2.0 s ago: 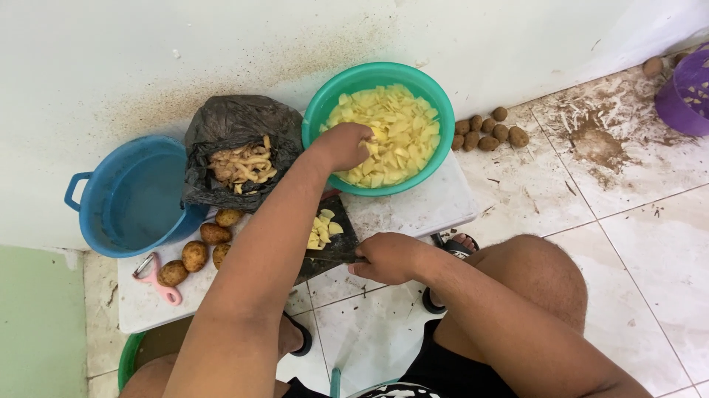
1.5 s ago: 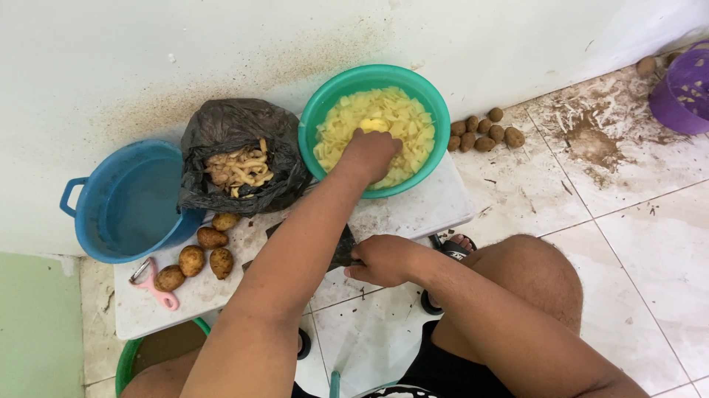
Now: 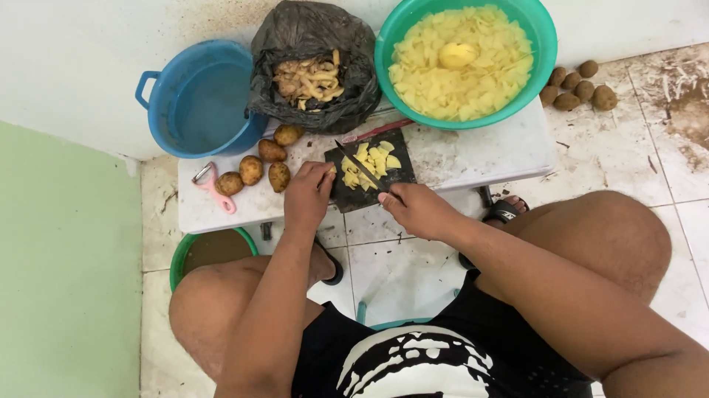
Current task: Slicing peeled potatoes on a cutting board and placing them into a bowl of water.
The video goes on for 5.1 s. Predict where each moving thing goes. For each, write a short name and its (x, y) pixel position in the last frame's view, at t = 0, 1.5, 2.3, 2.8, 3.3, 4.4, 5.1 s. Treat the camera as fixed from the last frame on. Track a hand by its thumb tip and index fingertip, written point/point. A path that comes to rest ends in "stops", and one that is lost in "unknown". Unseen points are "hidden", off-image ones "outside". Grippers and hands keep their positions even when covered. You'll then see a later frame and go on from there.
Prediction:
kitchen knife: (370, 177) (376, 174) (366, 187) (352, 214) (348, 211) (344, 218) (346, 221)
small peeled potato chunk: (331, 170) hidden (328, 188) stops
left hand: (329, 172)/(332, 162) (386, 59)/(386, 62) (332, 192)/(329, 178) (336, 189)/(333, 180) (332, 185)/(328, 180) (326, 194)/(325, 186) (325, 193)/(326, 190)
right hand: (385, 194)/(395, 216) (388, 193)/(401, 206) (378, 205)/(378, 225) (363, 224)/(356, 245) (357, 221)/(353, 247) (353, 227)/(348, 252) (353, 228)/(348, 254)

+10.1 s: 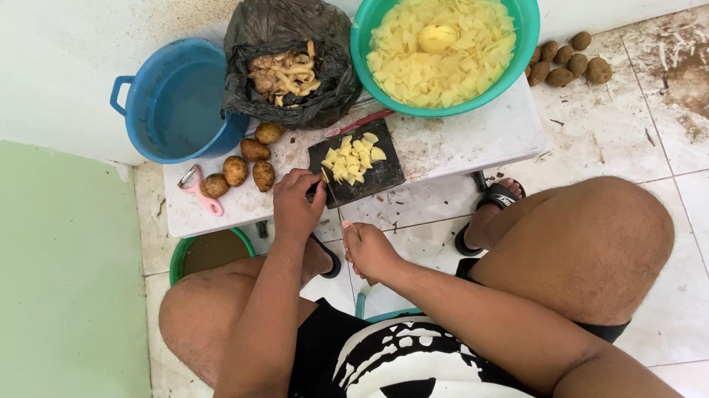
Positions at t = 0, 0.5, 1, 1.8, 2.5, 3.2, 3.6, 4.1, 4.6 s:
right hand: (350, 224)/(346, 250) (349, 219)/(348, 245) (352, 223)/(350, 248) (348, 219)/(345, 247) (348, 216)/(347, 242) (352, 219)/(348, 244) (350, 212)/(351, 238) (350, 208)/(349, 234) (358, 215)/(356, 241)

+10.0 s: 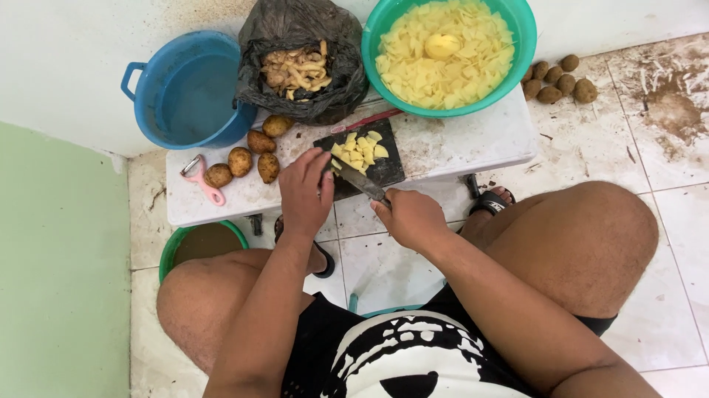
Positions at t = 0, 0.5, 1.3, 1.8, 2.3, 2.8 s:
kitchen knife: (370, 188) (419, 155) outside (549, 2) stops
handful of potato slices: (356, 153) (355, 155) (433, 98) hidden hidden hidden
left hand: (326, 171)/(330, 153) (350, 170)/(347, 153) (438, 101)/(444, 77) (466, 96)/(470, 50) (438, 69)/(443, 54) (425, 50)/(426, 26)
right hand: (378, 201)/(391, 202) (433, 172)/(448, 181) (545, 15)/(525, 52) (547, 20)/(526, 52) (545, 22)/(526, 57) (545, 23)/(525, 59)

